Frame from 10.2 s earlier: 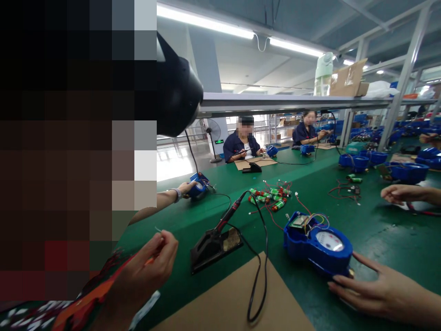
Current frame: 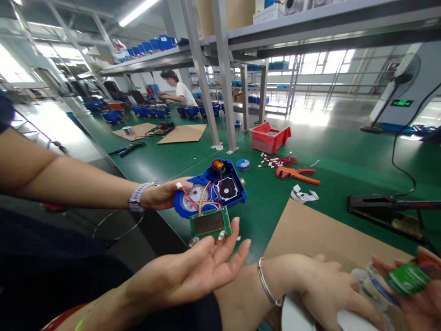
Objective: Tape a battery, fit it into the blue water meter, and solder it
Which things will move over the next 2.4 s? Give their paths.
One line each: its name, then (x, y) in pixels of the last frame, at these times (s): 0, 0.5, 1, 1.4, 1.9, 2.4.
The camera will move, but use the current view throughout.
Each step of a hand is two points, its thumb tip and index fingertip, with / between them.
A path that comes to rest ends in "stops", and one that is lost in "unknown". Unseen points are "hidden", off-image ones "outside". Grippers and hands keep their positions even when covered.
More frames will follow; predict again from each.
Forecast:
white double-sided tape roll: (324, 320) (348, 296) (372, 301) (377, 303) (384, 312) (393, 322)
left hand: (254, 278)/(294, 251) (331, 270)/(394, 279) (360, 293)/(397, 249) (337, 276)/(409, 273) (337, 285)/(404, 290) (346, 296)/(413, 325)

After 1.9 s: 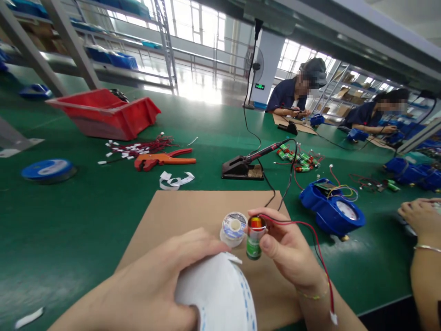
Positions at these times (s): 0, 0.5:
green battery with red lead: (256, 236) (243, 252)
white double-sided tape roll: (217, 296) (209, 316)
left hand: (177, 308)/(231, 258) outside/(221, 304)
right hand: (259, 243)/(251, 216) (246, 259)/(236, 233)

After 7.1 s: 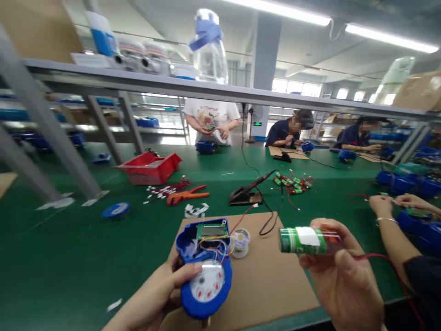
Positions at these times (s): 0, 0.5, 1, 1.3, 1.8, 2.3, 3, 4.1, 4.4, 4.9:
blue water meter: (205, 267) (192, 286) (180, 306) (180, 306) (179, 306) (179, 298) (182, 301) (172, 270) (176, 279) (175, 284)
green battery with red lead: (310, 241) (150, 258) (157, 267) (159, 270) (160, 272) (160, 267) (159, 269) (163, 241) (169, 248) (170, 258)
green circuit board with LCD: (212, 231) hidden hidden hidden hidden hidden hidden (188, 238) (194, 245) (196, 251)
right hand: (338, 253)/(326, 228) (151, 258)/(157, 246) (152, 274)/(153, 265) (155, 278)/(151, 273) (155, 282)/(157, 273) (150, 274)/(160, 268) (159, 270)/(159, 268) (229, 249)/(225, 241) (218, 235)/(210, 234) (202, 254)/(203, 242)

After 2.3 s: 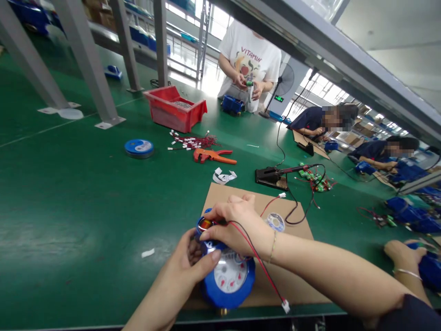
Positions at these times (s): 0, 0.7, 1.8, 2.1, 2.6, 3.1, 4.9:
blue water meter: (226, 263) (226, 265) (213, 231) (219, 242) (224, 249) (221, 246) (249, 208)
green battery with red lead: (205, 226) (207, 229) (205, 198) (213, 208) (219, 221) (216, 218) (261, 202)
green circuit board with LCD: hidden hidden (228, 203) (236, 213) (246, 221) (243, 220) (278, 211)
left hand: (222, 247)/(209, 228) (220, 247)/(206, 228) (218, 218)/(195, 197) (224, 230)/(201, 200) (231, 241)/(205, 205) (227, 239)/(197, 203) (255, 213)/(251, 182)
right hand: (198, 232)/(203, 226) (209, 231)/(205, 227) (280, 230)/(276, 220) (282, 216)/(272, 212) (253, 227)/(252, 214) (249, 229)/(250, 215) (280, 212)/(279, 204)

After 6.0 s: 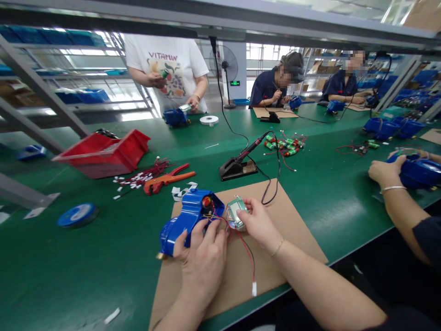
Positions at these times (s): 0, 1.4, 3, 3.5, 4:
blue water meter: (189, 221) (212, 226) (220, 224) (221, 222) (223, 221)
green battery with red lead: (207, 204) (234, 214) (241, 212) (242, 209) (242, 206)
green circuit board with LCD: (236, 212) (259, 219) (266, 222) (264, 222) (261, 221)
left hand: (220, 235)/(225, 227) (216, 243)/(201, 222) (223, 241)/(208, 218) unknown
right hand: (238, 212)/(238, 203) (261, 217)/(261, 206) (269, 218)/(266, 205) (267, 219)/(265, 205) (265, 216)/(262, 204)

